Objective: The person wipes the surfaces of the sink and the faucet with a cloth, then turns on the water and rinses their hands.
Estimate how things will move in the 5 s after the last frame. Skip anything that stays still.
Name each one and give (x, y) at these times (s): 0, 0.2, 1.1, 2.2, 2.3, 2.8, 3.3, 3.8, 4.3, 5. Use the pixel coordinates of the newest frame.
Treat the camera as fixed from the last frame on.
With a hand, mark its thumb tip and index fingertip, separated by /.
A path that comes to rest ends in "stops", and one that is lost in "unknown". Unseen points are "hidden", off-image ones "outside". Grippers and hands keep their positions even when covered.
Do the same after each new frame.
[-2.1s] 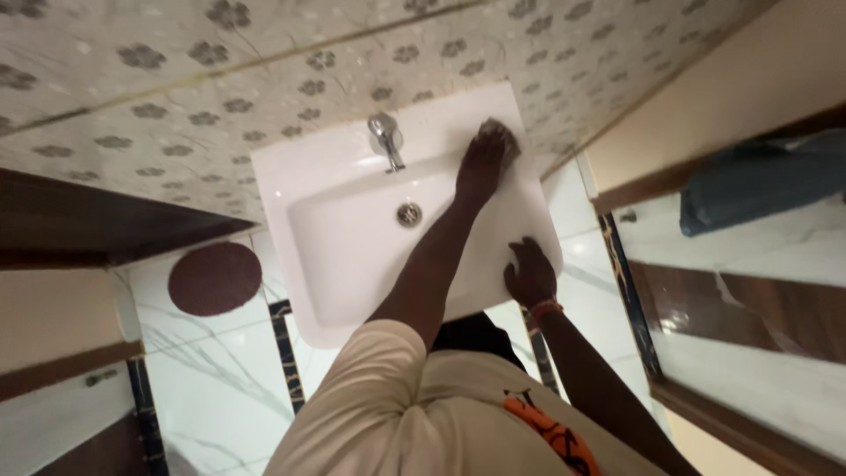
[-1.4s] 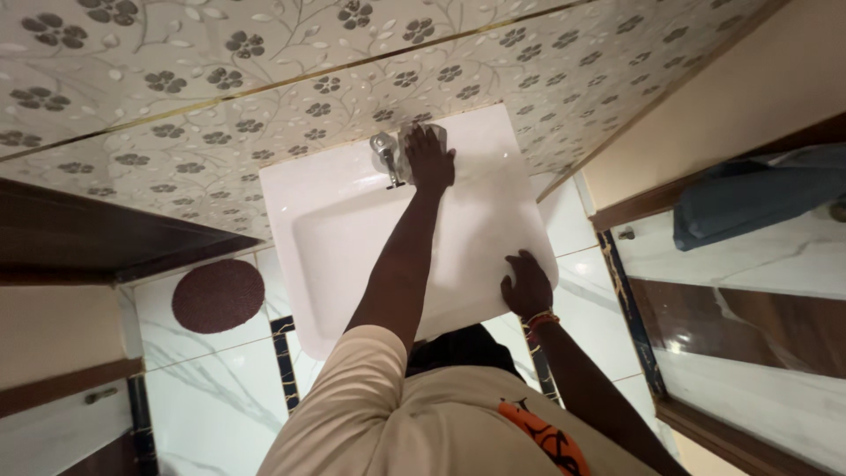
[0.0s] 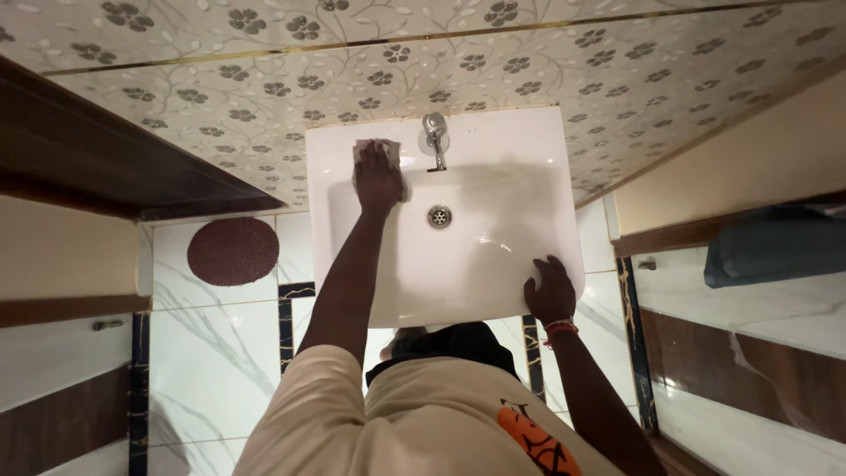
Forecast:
grey cleaning cloth: (378, 159) (378, 149) (328, 158) (323, 202) (323, 212) (335, 271) (445, 297) (429, 300) (457, 299) (380, 267)
left hand: (394, 166)/(380, 144) (402, 150)/(383, 128) (350, 155)/(331, 136) (339, 210)/(327, 184) (341, 221)/(330, 195) (353, 283)/(344, 257) (466, 297)/(467, 289) (446, 303)/(448, 291) (476, 298)/(479, 292) (400, 269)/(395, 258)

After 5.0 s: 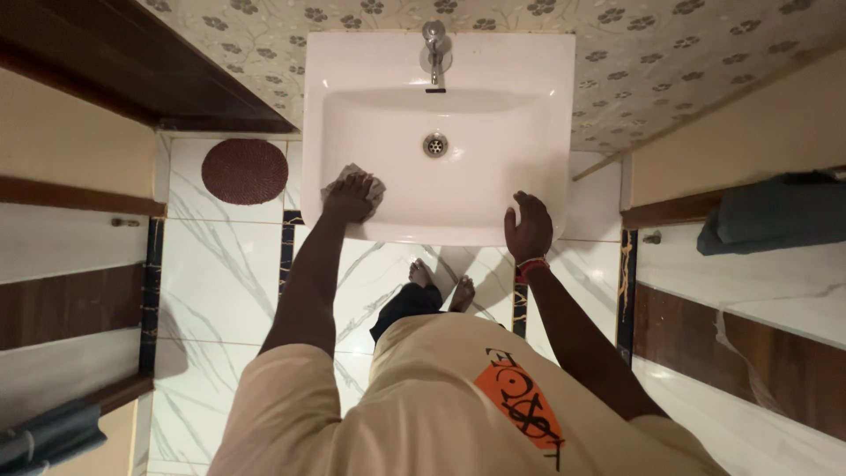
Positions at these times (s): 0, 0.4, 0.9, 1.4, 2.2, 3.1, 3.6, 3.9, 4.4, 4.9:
grey cleaning cloth: (354, 189) (453, 194) (400, 182) (365, 139) (473, 133) (356, 119) (461, 125) (472, 63) (528, 76) (451, 106)
left hand: (375, 193)/(372, 183) (474, 204)/(464, 204) (413, 194)/(411, 191) (391, 139)/(370, 118) (478, 153)/(490, 130) (372, 130)/(358, 107) (457, 120)/(458, 107) (488, 80)/(479, 48) (534, 107)/(542, 73) (442, 117)/(459, 109)
right hand: (510, 209)/(516, 195) (506, 203)/(509, 190) (503, 211)/(505, 200) (499, 206)/(501, 196) (497, 215)/(498, 216) (495, 208)/(496, 214) (494, 213)/(496, 215) (493, 218)/(495, 219) (491, 220)/(496, 221) (489, 225)/(496, 224)

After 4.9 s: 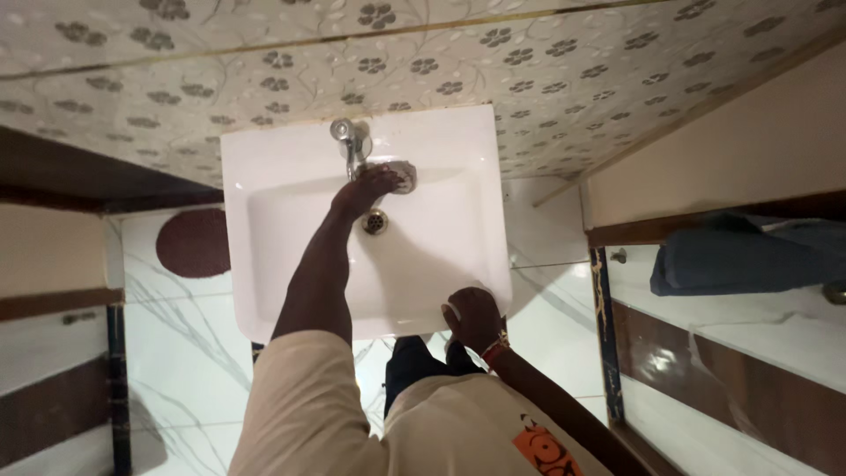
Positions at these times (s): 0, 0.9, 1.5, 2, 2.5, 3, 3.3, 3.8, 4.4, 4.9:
grey cleaning cloth: (394, 177) (386, 180) (305, 190) (398, 182) (421, 176) (295, 183) (295, 181) (396, 182) (466, 202) (429, 283)
left hand: (386, 189)/(402, 179) (378, 178)/(386, 166) (311, 219)/(319, 189) (394, 186)/(404, 183) (412, 186)/(427, 182) (295, 199)/(310, 186) (302, 214)/(313, 188) (389, 188)/(404, 182) (480, 230)/(487, 205) (439, 304)/(454, 289)
right hand: (444, 309)/(452, 305) (443, 304)/(450, 299) (454, 304)/(460, 299) (446, 305)/(454, 299) (446, 305)/(455, 284) (449, 300)/(458, 280) (447, 298)/(457, 278) (444, 303)/(456, 283) (449, 307)/(459, 286) (446, 305)/(460, 273)

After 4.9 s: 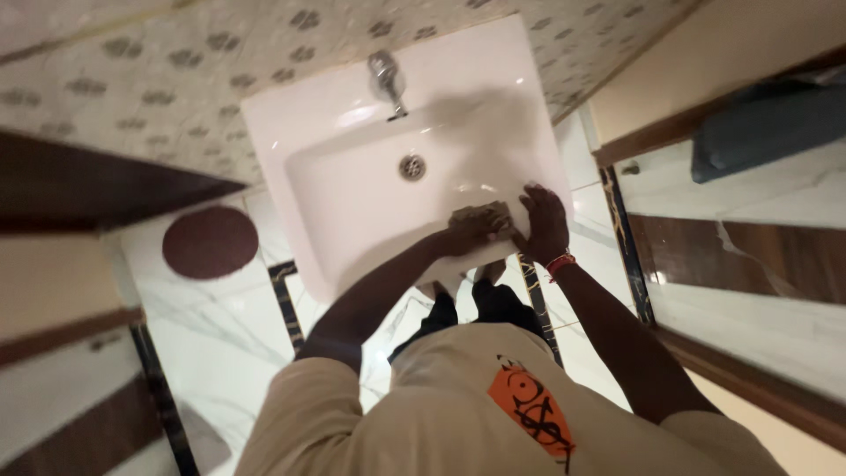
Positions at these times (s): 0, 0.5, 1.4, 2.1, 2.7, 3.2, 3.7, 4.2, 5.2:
grey cleaning cloth: (481, 219) (347, 228) (390, 240) (327, 252) (275, 142) (359, 86) (343, 99) (347, 101) (355, 99)
left hand: (496, 237)/(506, 220) (378, 239)/(362, 219) (408, 250)/(410, 236) (351, 251)/(328, 233) (294, 138)/(264, 119) (384, 88)/(370, 67) (371, 108)/(361, 85) (362, 107)/(348, 81) (384, 112)/(366, 79)
right hand: (513, 231)/(524, 196) (525, 224)/(536, 199) (525, 226)/(532, 202) (522, 220)/(530, 197) (522, 229)/(530, 207) (520, 228)/(527, 210) (521, 229)/(528, 212) (523, 233)/(529, 213) (522, 224)/(527, 203)

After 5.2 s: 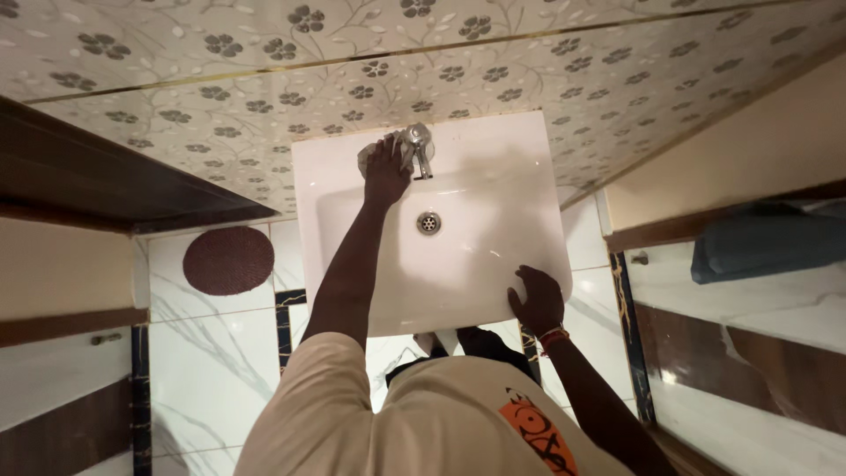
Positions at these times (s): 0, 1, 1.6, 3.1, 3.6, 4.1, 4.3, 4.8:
grey cleaning cloth: (385, 155) (387, 149) (374, 158) (479, 122) (539, 131) (521, 132) (542, 138) (546, 191)
left hand: (407, 169)/(398, 141) (341, 275)/(318, 249) (335, 278)/(312, 248) (353, 278)/(326, 246) (352, 278)/(325, 246) (347, 282)/(321, 250) (350, 282)/(321, 251) (343, 276)/(314, 244)
right hand: (511, 290)/(518, 271) (372, 168)/(373, 139) (384, 178)/(366, 158) (463, 134)/(467, 116) (521, 137)/(533, 116) (502, 148)/(505, 128) (528, 153)/(537, 125) (535, 209)/(543, 182)

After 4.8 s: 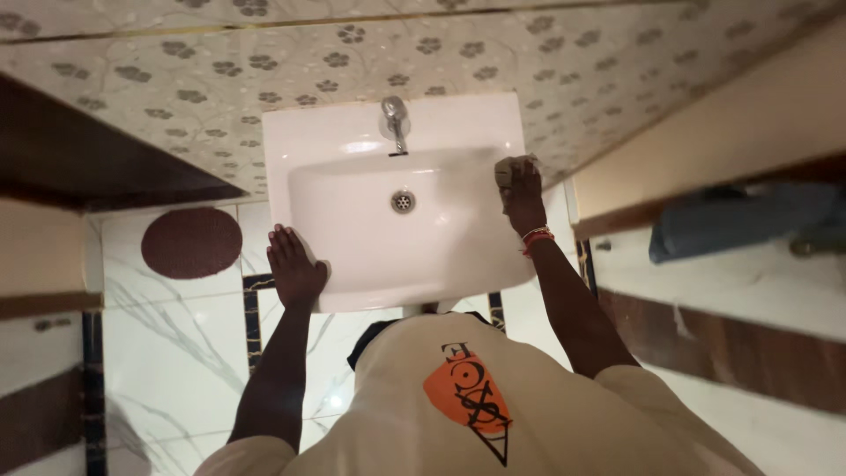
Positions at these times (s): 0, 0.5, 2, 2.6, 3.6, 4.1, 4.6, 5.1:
grey cleaning cloth: (517, 175) (528, 254) (418, 254) (329, 256) (354, 96) (345, 116) (344, 126) (344, 126)
left hand: (316, 262)/(285, 229) (332, 253)/(302, 231) (343, 266)/(320, 238) (326, 265)/(290, 233) (317, 250)/(282, 228) (352, 217)/(324, 179) (381, 193)/(383, 147) (402, 196)/(402, 153)
right hand: (507, 192)/(514, 165) (511, 268)/(519, 249) (405, 260)/(406, 258) (326, 286)/(310, 268) (357, 104)/(341, 81) (342, 161)/(324, 134) (393, 120)/(407, 106) (396, 114)/(392, 112)

